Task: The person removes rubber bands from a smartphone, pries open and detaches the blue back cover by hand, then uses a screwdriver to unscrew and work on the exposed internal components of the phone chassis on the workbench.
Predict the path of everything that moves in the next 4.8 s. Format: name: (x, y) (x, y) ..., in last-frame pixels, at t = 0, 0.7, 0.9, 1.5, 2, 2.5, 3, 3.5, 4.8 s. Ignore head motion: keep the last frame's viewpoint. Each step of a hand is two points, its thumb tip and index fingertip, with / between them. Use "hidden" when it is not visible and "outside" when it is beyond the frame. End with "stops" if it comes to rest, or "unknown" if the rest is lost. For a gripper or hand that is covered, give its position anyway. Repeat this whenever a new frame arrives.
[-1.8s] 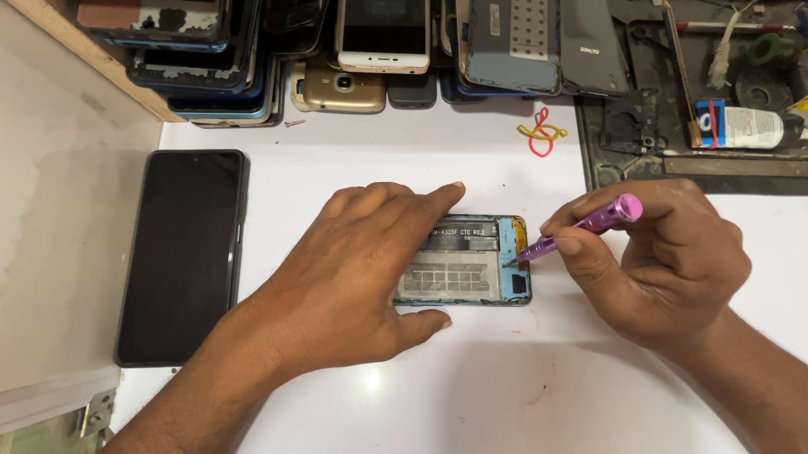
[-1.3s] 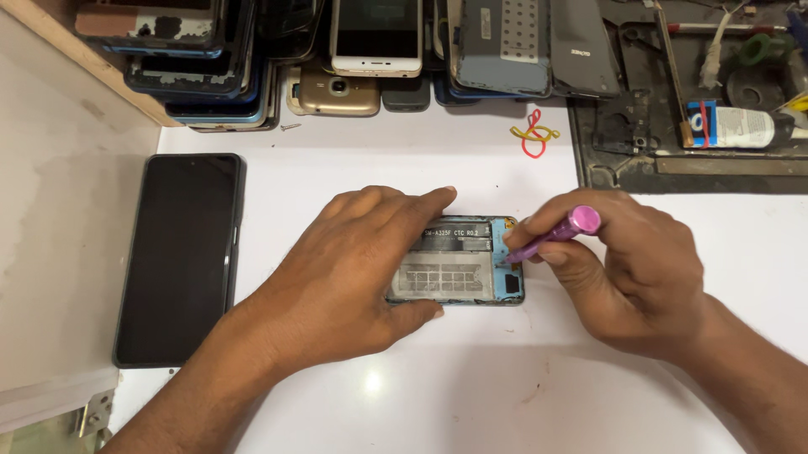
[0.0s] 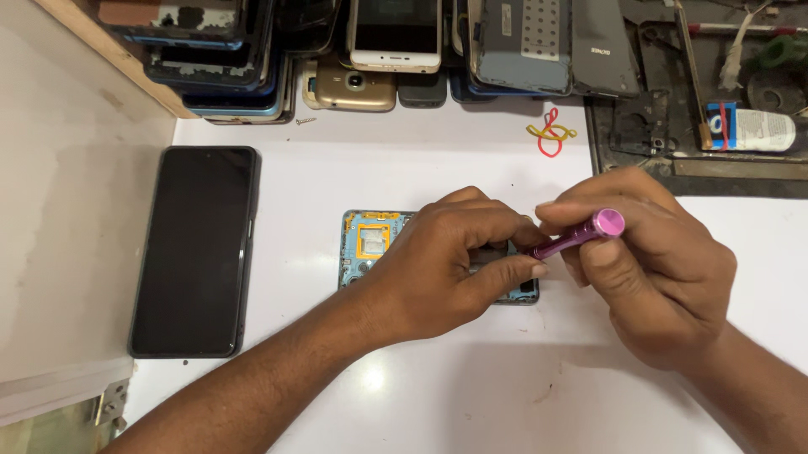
purple precision screwdriver: (571, 238) (571, 233) (567, 229) (560, 228) (563, 229) (558, 228) (548, 224) (559, 227) (569, 230)
left hand: (537, 273)/(538, 252) (539, 268)/(528, 253) (537, 271)/(529, 249) (531, 271)/(522, 250) (527, 267)/(510, 247) (526, 267)/(513, 254) (522, 267)/(512, 251) (528, 269)/(519, 249) (529, 271)/(520, 254)
right hand: (577, 237)/(557, 207) (561, 252)/(586, 208) (571, 239)/(570, 217) (559, 244)/(558, 221) (527, 257)/(539, 226) (534, 258)/(548, 216) (537, 256)/(539, 218) (548, 257)/(537, 214) (543, 256)/(554, 224)

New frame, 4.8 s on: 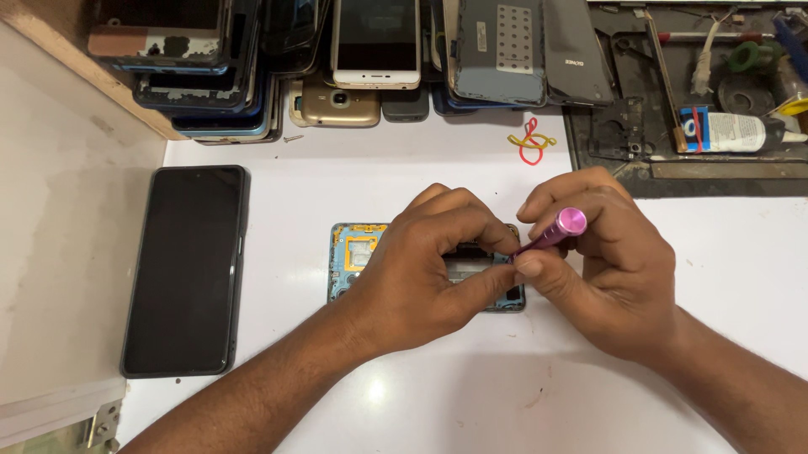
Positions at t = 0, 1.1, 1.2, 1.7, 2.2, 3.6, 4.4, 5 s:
purple precision screwdriver: (550, 235) (584, 214) (583, 214) (563, 230) (564, 229) (562, 223) (673, 183) (638, 196)
opened light blue smartphone chassis: (427, 267) (413, 262) (414, 261) (412, 262) (413, 262) (420, 259) (408, 244) (404, 243)
left hand: (514, 276)/(505, 260) (500, 326)/(504, 228) (488, 344)/(508, 224) (483, 324)/(488, 213) (483, 324)/(488, 213) (500, 317)/(510, 231) (482, 292)/(461, 151) (478, 293)/(444, 146)
right hand: (526, 260)/(536, 230) (580, 225)/(566, 206) (574, 223)/(572, 204) (548, 234)/(554, 219) (547, 232)/(551, 217) (553, 235)/(585, 186) (754, 159)/(696, 171) (663, 155)/(677, 123)

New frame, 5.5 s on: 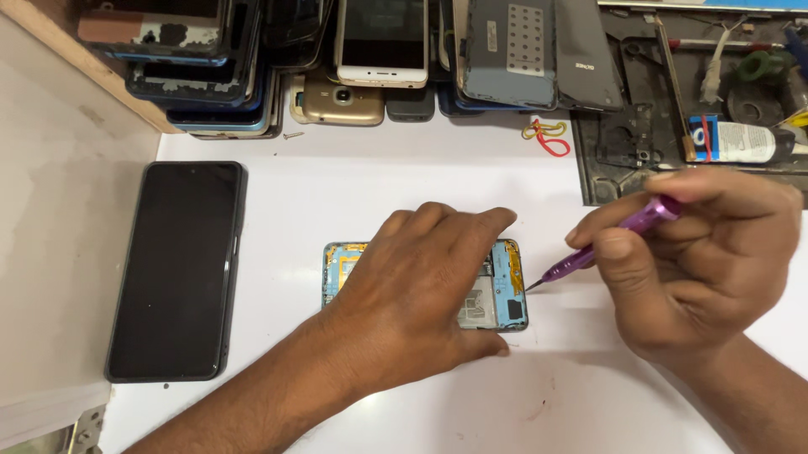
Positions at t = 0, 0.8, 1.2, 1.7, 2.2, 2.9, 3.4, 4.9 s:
purple precision screwdriver: (606, 243) (593, 260) (563, 278) (566, 272) (556, 277) (582, 254) (574, 259) (574, 251)
left hand: (501, 356)/(511, 216) (501, 347)/(504, 216) (499, 343)/(503, 218) (498, 341)/(508, 224) (497, 339)/(507, 226) (508, 310)/(531, 255) (526, 297)/(524, 288) (470, 293)/(490, 266)
right hand: (616, 229)/(681, 190) (570, 241)/(611, 207) (582, 266)/(639, 261) (568, 306)/(570, 248) (582, 290)/(569, 255) (558, 263)/(615, 222) (575, 271)/(547, 248) (587, 258)/(554, 243)

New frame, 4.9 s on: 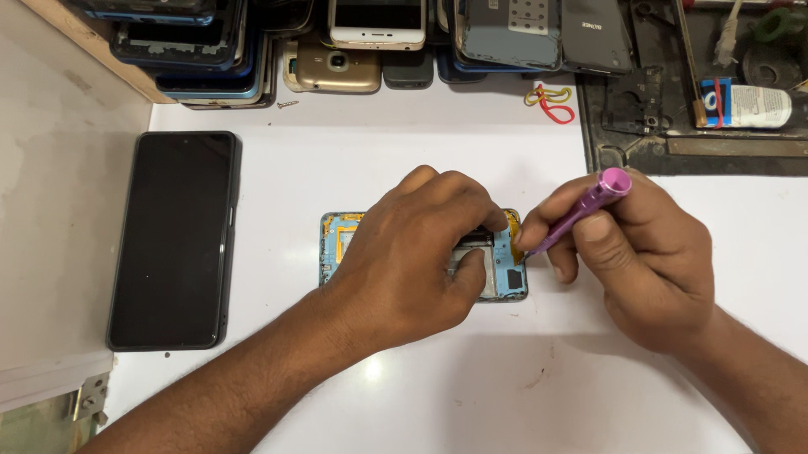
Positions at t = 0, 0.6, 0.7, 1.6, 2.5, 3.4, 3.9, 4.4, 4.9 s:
purple precision screwdriver: (576, 216) (576, 214) (576, 213) (580, 215) (579, 212) (611, 201) (550, 233) (507, 254) (506, 257)
left hand: (470, 261)/(490, 234) (471, 262)/(487, 238) (471, 261)/(488, 237) (471, 263)/(490, 233) (471, 263)/(489, 237) (471, 263)/(493, 230) (462, 247)/(479, 220) (438, 234)/(466, 189) (434, 238)/(463, 182)
right hand: (588, 222)/(555, 208) (589, 223)/(552, 217) (589, 225)/(549, 207) (565, 237)/(583, 208) (584, 228)/(553, 210) (610, 218)/(578, 184) (553, 259)/(533, 232) (529, 271)/(515, 236) (538, 272)/(531, 240)

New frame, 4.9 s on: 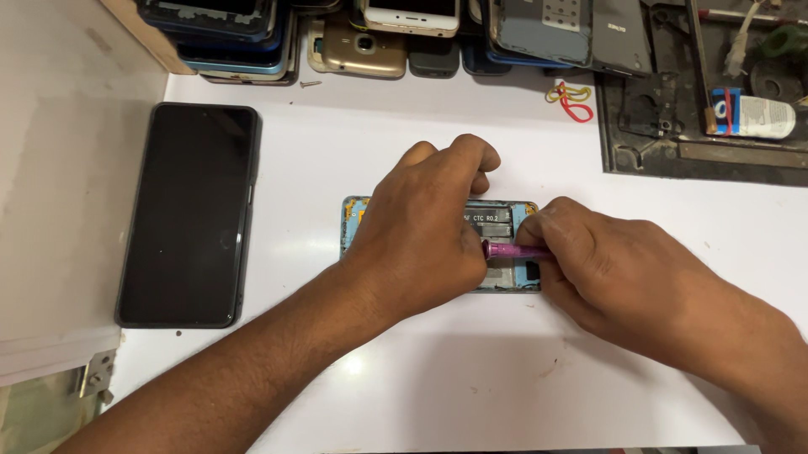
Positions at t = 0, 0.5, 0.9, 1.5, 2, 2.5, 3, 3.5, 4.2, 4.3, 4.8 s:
purple precision screwdriver: (519, 251) (525, 240) (647, 167) (613, 216) (611, 217) (609, 220) (600, 229) (607, 212) stops
left hand: (452, 228)/(486, 174) (458, 232)/(491, 180) (470, 242)/(493, 210) (476, 252)/(500, 227) stops
right hand: (549, 267)/(544, 235) (548, 267)/(548, 235) (612, 181)/(601, 173) (587, 221)/(592, 202) (584, 223)/(589, 201) (579, 234)/(585, 208) (587, 242)/(600, 199) (609, 221)/(610, 192) (630, 219)/(601, 195) (633, 215)/(591, 191) (641, 211)/(603, 184)

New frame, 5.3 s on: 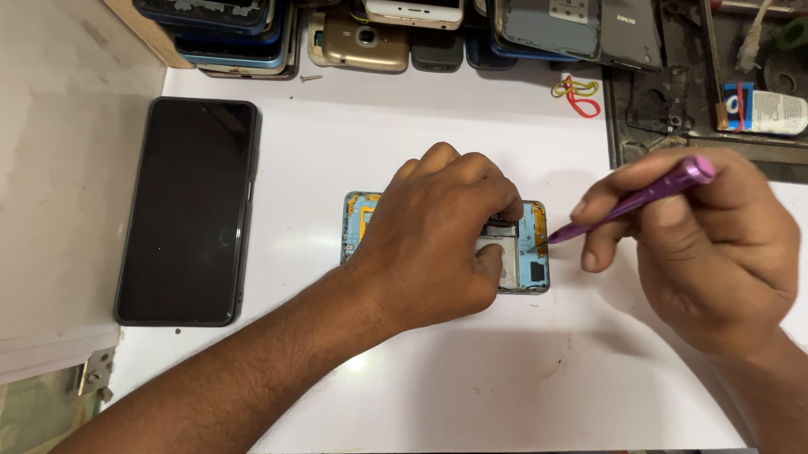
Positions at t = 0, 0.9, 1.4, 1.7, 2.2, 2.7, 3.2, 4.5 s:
purple precision screwdriver: (625, 207) (636, 210) (634, 210) (634, 212) (624, 208) (640, 194) (643, 179) (616, 183)
left hand: (479, 250)/(503, 225) (478, 253)/(502, 228) (477, 252)/(501, 227) (478, 253)/(502, 228) (478, 252)/(502, 227) (477, 252)/(500, 228) (477, 256)/(502, 227) (482, 249)/(511, 200)
right hand: (673, 203)/(634, 177) (678, 207)/(641, 182) (680, 203)/(647, 181) (660, 206)/(644, 179) (657, 204)/(628, 180) (678, 196)/(653, 163) (676, 185)/(667, 153) (631, 170)/(679, 184)

